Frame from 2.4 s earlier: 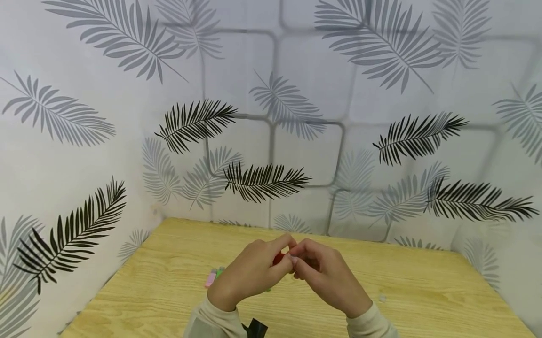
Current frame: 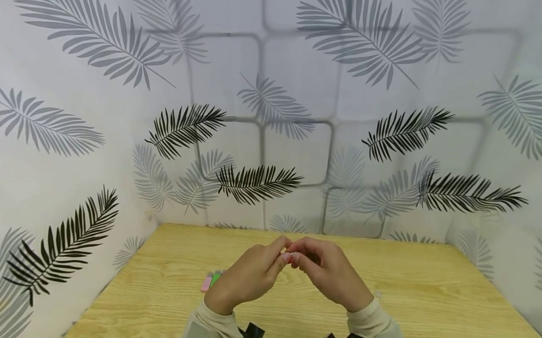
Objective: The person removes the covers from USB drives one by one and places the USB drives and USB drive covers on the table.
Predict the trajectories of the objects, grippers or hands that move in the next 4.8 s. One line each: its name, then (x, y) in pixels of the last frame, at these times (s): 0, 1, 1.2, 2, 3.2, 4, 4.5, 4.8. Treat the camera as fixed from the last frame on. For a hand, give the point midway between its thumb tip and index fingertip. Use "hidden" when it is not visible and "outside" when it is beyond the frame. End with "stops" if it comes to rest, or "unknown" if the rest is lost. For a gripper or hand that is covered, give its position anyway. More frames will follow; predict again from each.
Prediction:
left hand: (293, 249) (292, 249) (291, 249) (297, 257) (292, 255) (287, 257) stops

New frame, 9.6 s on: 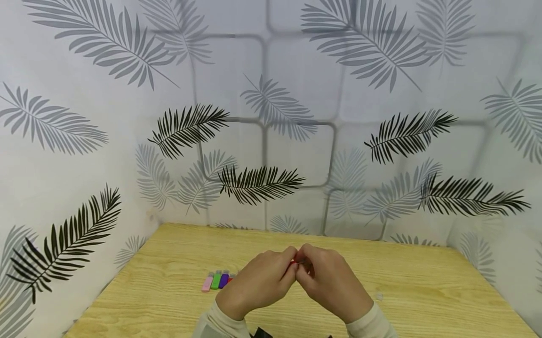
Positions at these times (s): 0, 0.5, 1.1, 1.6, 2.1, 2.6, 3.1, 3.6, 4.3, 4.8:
red USB drive: (292, 262) (292, 261) (285, 252) (290, 252) (291, 258) (288, 260) (279, 260) (265, 261) (255, 280) (255, 284)
clear plastic USB cover: hidden hidden (298, 252) (302, 248) (304, 247) (315, 243) (352, 239) (369, 254) (377, 283) (381, 294)
left hand: (297, 260) (296, 259) (294, 247) (292, 248) (293, 249) (290, 249) (282, 250) (269, 250) (258, 266) (258, 268)
right hand: (295, 258) (296, 257) (294, 247) (297, 242) (298, 240) (309, 237) (345, 233) (359, 249) (370, 275) (376, 278)

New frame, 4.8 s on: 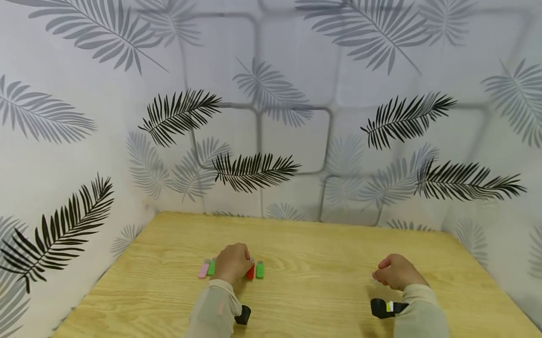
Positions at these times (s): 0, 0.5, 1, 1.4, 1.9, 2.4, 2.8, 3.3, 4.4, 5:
left hand: (254, 256) (254, 257) (258, 257) (260, 258) (266, 252) (267, 254) (268, 253) (269, 252) (246, 254) (249, 257)
right hand: (370, 264) (370, 276) (368, 277) (368, 276) (368, 276) (370, 276) (370, 277) (371, 274) (367, 273) (368, 270)

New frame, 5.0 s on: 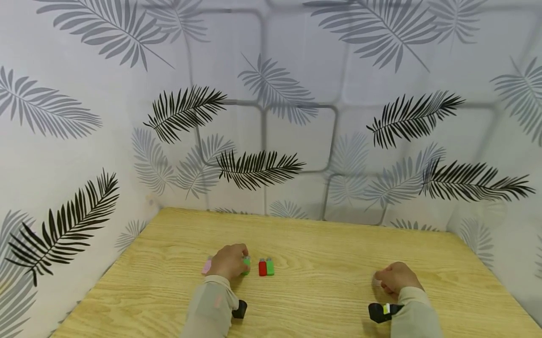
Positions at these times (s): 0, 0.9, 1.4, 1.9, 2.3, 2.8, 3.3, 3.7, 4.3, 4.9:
green USB drive with clear cover: (246, 265) (248, 251) (257, 234) (258, 222) (267, 224) (283, 237) (288, 237) stops
left hand: (253, 255) (255, 245) (262, 227) (267, 213) (277, 215) (290, 224) (294, 225) (297, 232) (298, 234) (298, 240)
right hand: (371, 269) (363, 250) (345, 239) (339, 225) (315, 225) (294, 225) (299, 230) (302, 228) (299, 234) (299, 230)

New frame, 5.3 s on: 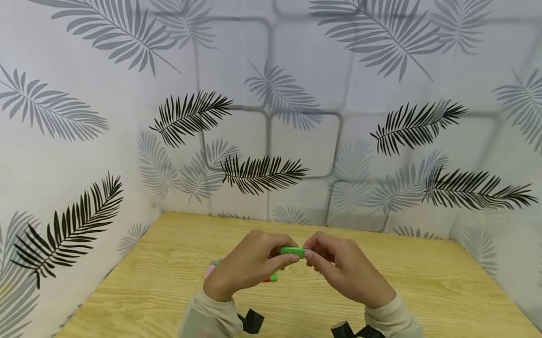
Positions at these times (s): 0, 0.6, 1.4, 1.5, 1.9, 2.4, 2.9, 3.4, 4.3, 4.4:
right hand: (302, 247) (300, 246) (306, 242) (306, 243) (306, 237) stops

